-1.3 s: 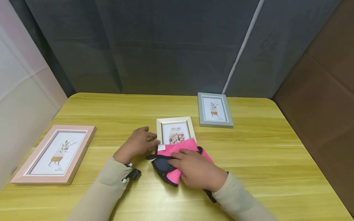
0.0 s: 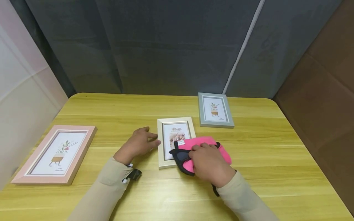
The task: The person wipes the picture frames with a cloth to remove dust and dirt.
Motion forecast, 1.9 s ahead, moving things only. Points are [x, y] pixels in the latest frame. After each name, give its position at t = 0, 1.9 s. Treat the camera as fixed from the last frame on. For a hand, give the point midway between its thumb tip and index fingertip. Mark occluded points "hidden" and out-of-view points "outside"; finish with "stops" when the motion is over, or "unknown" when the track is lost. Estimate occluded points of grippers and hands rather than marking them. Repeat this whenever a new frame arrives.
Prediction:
pink cloth with black trim: [199, 153] [257, 133]
right hand: [183, 162] [242, 137]

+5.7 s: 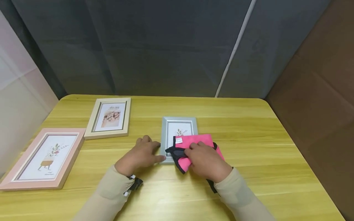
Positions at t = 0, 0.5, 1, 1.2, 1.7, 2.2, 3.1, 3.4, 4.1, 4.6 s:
pink cloth with black trim: [194, 151] [192, 139] [191, 126] [190, 133] [194, 147] [190, 131] [193, 145] [190, 125] [190, 147] [188, 125]
right hand: [182, 158] [180, 146] [180, 131] [180, 140] [184, 156] [183, 137] [183, 152] [181, 132] [181, 154] [179, 132]

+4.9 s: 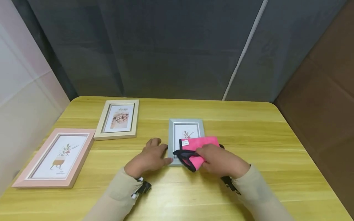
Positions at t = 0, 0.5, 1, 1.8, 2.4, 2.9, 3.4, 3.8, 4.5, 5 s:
pink cloth with black trim: hidden [195, 130] [197, 129] [200, 129] [205, 129] [187, 134] [199, 131] [192, 135] [189, 135] [188, 136]
blue-gray picture frame: hidden [188, 141] [188, 142] [192, 150] stops

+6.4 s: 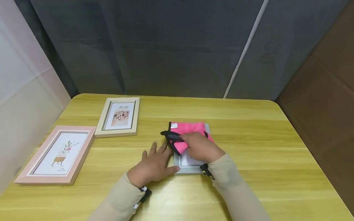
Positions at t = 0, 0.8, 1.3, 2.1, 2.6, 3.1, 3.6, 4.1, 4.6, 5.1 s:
pink cloth with black trim: [186, 136] [187, 137] [184, 159] [184, 159] [186, 135] [185, 159] [185, 134] [184, 138] [184, 153] [209, 126]
right hand: [176, 144] [175, 143] [178, 165] [178, 165] [175, 142] [179, 168] [174, 141] [173, 143] [179, 161] [203, 131]

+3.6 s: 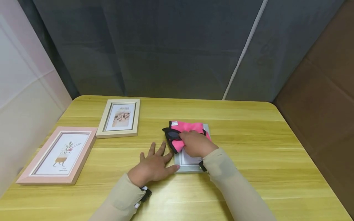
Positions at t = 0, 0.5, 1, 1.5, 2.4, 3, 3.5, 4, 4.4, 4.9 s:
pink cloth with black trim: [185, 134] [184, 139] [184, 153] [209, 126] [203, 131] [190, 153] [195, 152] [185, 155] [200, 150] [192, 154]
blue-gray picture frame: [194, 148] [194, 148] [193, 147] [194, 147] [190, 141] stops
right hand: [174, 141] [174, 143] [179, 161] [203, 131] [199, 133] [180, 156] [184, 156] [180, 159] [189, 156] [184, 158]

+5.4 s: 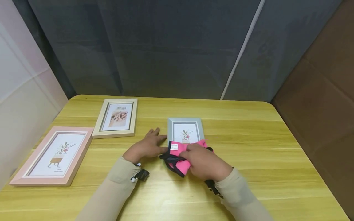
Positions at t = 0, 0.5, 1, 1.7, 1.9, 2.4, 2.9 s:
pink cloth with black trim: [184, 156] [200, 150] [182, 157] [182, 158] [192, 154] [180, 159] [194, 145]
right hand: [178, 160] [189, 156] [176, 161] [177, 162] [185, 159] [176, 162] [193, 150]

